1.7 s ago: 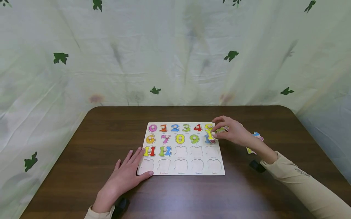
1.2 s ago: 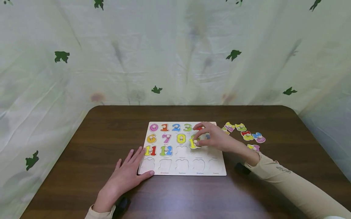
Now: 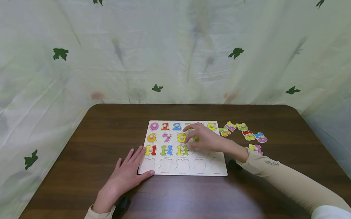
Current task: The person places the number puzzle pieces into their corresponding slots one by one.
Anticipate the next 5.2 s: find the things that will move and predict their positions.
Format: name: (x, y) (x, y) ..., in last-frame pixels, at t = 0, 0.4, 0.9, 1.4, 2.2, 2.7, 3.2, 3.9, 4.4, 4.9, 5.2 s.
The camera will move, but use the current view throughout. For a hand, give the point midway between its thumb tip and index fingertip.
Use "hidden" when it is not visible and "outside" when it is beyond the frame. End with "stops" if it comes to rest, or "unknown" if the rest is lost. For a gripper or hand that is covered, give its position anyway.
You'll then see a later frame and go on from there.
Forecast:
pink and yellow number 14 puzzle piece: (256, 149) (256, 149) (256, 149) (256, 149) (255, 149) (253, 148) (251, 147) (223, 145) (202, 149) (199, 150) (199, 150)
right hand: (182, 146) (194, 136) (214, 130) (236, 137) (250, 151) (248, 148) (247, 147) (219, 145) (199, 149) (195, 150) (200, 147)

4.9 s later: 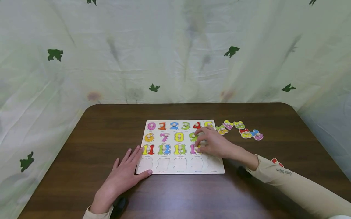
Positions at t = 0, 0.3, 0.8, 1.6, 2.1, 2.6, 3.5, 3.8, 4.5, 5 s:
orange and red number 15 puzzle piece: (277, 162) (277, 162) (277, 162) (277, 162) (278, 168) (270, 161) (225, 147) (214, 148) (211, 148) (211, 149)
right hand: (192, 149) (197, 146) (218, 141) (263, 157) (270, 166) (263, 161) (220, 147) (210, 149) (207, 150) (215, 143)

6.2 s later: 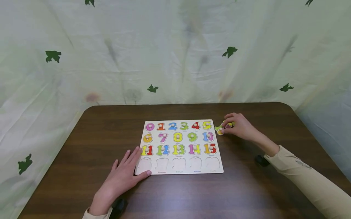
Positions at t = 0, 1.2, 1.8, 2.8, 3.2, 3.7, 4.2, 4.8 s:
green and orange number 16 puzzle piece: (220, 130) (213, 134) (186, 145) (145, 165) stops
right hand: (217, 130) (207, 134) (180, 147) (140, 165) (139, 165) (140, 161) (140, 164) (148, 154)

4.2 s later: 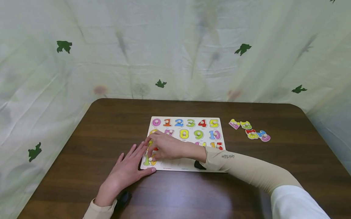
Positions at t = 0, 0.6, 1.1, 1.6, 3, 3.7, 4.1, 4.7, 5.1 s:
yellow and pink number 17 puzzle piece: (234, 124) (234, 124) (234, 124) (234, 124) (234, 124) (228, 124) (215, 132) (190, 148) (173, 156)
right hand: (146, 159) (154, 150) (185, 133) (216, 121) (230, 123) (223, 125) (210, 133) (185, 149) (170, 157)

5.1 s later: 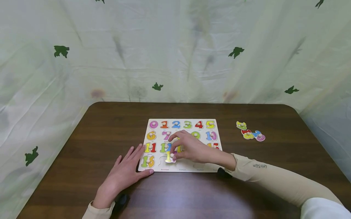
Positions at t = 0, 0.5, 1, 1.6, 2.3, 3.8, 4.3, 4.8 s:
yellow and pink number 17 puzzle piece: (171, 157) (165, 162) stops
red and yellow number 18 puzzle piece: (247, 134) (247, 134) (247, 134) (247, 134) hidden (240, 136) (215, 145) (193, 154)
right hand: (167, 158) (160, 161) (163, 157) (181, 144) (218, 130) (236, 136) (211, 145) (190, 155)

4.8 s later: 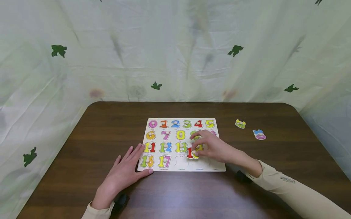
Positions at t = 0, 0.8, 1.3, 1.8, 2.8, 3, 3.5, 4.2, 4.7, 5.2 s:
red and yellow number 18 puzzle piece: (192, 153) (181, 161) stops
yellow and green number 19 puzzle piece: (240, 123) (240, 123) (240, 123) (240, 123) (240, 124) (239, 123) (238, 122) (224, 136) (207, 152) (199, 161)
right hand: (189, 155) (177, 161) (186, 150) (208, 139) (236, 124) (236, 123) (234, 123) (220, 137) (203, 153) (194, 161)

